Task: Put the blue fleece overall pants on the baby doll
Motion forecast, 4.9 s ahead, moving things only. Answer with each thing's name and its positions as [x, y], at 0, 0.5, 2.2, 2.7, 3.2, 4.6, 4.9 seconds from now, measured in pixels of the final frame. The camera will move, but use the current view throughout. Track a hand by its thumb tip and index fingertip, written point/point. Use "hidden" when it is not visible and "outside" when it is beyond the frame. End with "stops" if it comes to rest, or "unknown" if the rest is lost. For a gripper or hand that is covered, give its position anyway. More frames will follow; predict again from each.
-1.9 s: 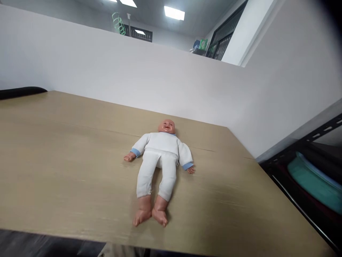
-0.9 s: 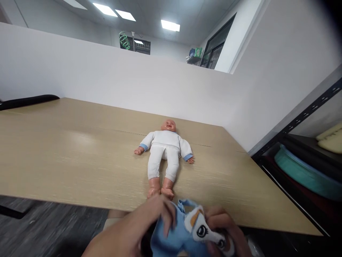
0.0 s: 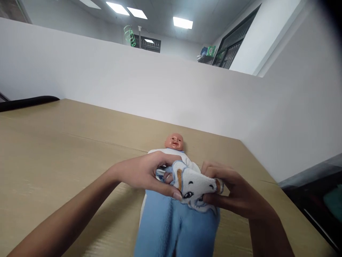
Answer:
blue fleece overall pants: [181, 213] [177, 193] [171, 192] [178, 188] [180, 209] [168, 220] [172, 203]
left hand: [178, 205]/[183, 186] [172, 185]/[177, 176] [150, 201]/[164, 183] [168, 185]/[154, 178] [162, 214]/[164, 212] [157, 205]/[159, 199] [160, 193]/[160, 187]
right hand: [201, 199]/[205, 192] [197, 206]/[191, 190] [183, 195]/[171, 180] [191, 193]/[174, 180] [199, 254]/[167, 199] [171, 212]/[169, 205] [176, 190]/[175, 188]

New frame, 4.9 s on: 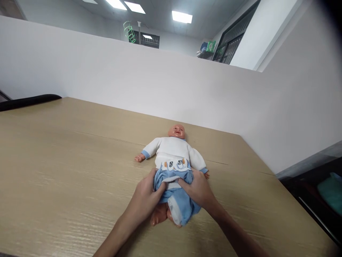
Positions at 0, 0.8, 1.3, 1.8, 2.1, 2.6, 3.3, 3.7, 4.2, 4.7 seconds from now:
blue fleece overall pants: [176, 190] [163, 226] [162, 226] [171, 209] [174, 207] [177, 209] [181, 209] [180, 209] [183, 210] [187, 211]
left hand: [165, 181]/[164, 176] [151, 217]/[151, 204] [150, 214]/[152, 197] [153, 196]/[157, 182] [156, 199]/[160, 189] [158, 177]/[158, 177] [190, 194]/[190, 192] [183, 207]/[185, 203] [179, 219]/[179, 213] [179, 222]/[183, 215]
right hand: [179, 179]/[178, 177] [171, 222]/[165, 210] [172, 226]/[165, 208] [173, 207]/[170, 198] [188, 196]/[187, 192] [198, 212]/[182, 195] [199, 214]/[190, 211] [196, 216]/[185, 212] [195, 198]/[185, 196] [201, 202]/[189, 197]

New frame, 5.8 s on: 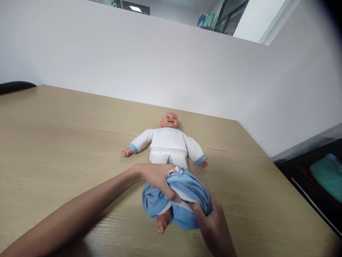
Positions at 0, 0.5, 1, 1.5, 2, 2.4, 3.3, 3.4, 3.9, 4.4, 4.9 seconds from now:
blue fleece overall pants: [179, 199] [177, 219] [173, 210] [174, 198] [168, 192] [167, 185] [165, 174] [165, 177] [163, 179] [164, 177] [165, 176]
baby doll in white outfit: [169, 153] [168, 154] [170, 155] [168, 155] [168, 155] [168, 155] [166, 159] stops
left hand: [178, 205]/[182, 197] [175, 214]/[183, 187] [179, 211]/[186, 184] [176, 204]/[174, 190] [151, 182]/[152, 177] [151, 163]/[150, 168] [155, 147]/[152, 152] [154, 150]/[151, 155] [151, 149]/[150, 154] [152, 146]/[151, 152] [149, 148]/[151, 150]
right hand: [189, 200]/[188, 185] [192, 229]/[194, 216] [193, 212]/[194, 200] [192, 206]/[190, 193] [191, 176]/[187, 172] [186, 172]/[186, 173] [180, 154]/[182, 156] [181, 156]/[183, 160] [186, 161]/[183, 162] [182, 153]/[183, 156] [190, 156]/[184, 151]

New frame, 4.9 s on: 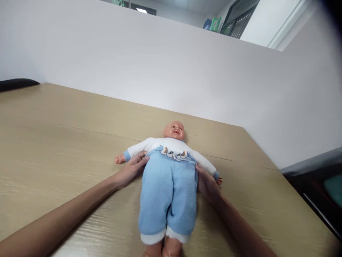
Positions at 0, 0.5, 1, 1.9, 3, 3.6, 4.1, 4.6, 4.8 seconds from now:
blue fleece overall pants: [169, 188] [167, 188] [158, 189] [167, 197] [168, 196] [168, 194] [167, 191] [167, 185] [166, 185]
baby doll in white outfit: [171, 171] [169, 171] [164, 172] [169, 176] [170, 176] [169, 176] [169, 173] stops
left hand: [152, 157]/[154, 158] [151, 167]/[156, 158] [150, 161]/[149, 159] [150, 162]/[151, 162] [151, 156]/[150, 161] [146, 152]/[146, 154] [146, 154]/[147, 154] [145, 156]/[146, 156] [141, 161]/[143, 158]
right hand: [196, 166]/[189, 160] [197, 171]/[190, 166] [194, 176]/[186, 168] [192, 174]/[189, 168] [197, 165]/[193, 161] [191, 156]/[191, 159] [150, 144]/[148, 142] [140, 143]/[139, 141] [154, 141]/[146, 135]

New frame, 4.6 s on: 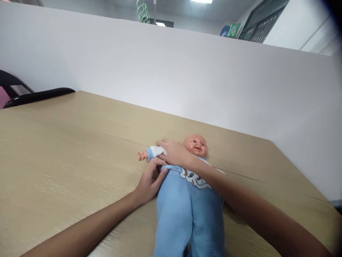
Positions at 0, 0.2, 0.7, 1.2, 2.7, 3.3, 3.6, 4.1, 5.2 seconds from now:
blue fleece overall pants: [190, 206] [190, 207] [188, 209] [185, 207] [188, 203] [186, 205] [186, 206] [187, 214] [183, 213]
left hand: [166, 169]/[167, 168] [162, 173]/[165, 171] [157, 162]/[158, 160] [164, 156]/[163, 158] unknown
right hand: [160, 153]/[158, 151] [174, 152]/[166, 145] [171, 158]/[168, 151] [178, 160]/[184, 162] [193, 158]/[196, 160] [202, 164]/[204, 168] [227, 194]/[228, 183] [244, 202]/[247, 190] [226, 182]/[222, 188]

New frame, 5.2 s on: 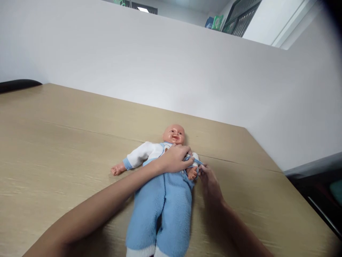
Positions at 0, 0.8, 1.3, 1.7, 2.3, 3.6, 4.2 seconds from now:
left hand: [193, 158]/[190, 158] [186, 151]/[189, 148] [185, 152]/[189, 151] [190, 152]/[188, 149] [149, 165]/[150, 164] [155, 162]/[153, 166] [165, 160]/[166, 157]

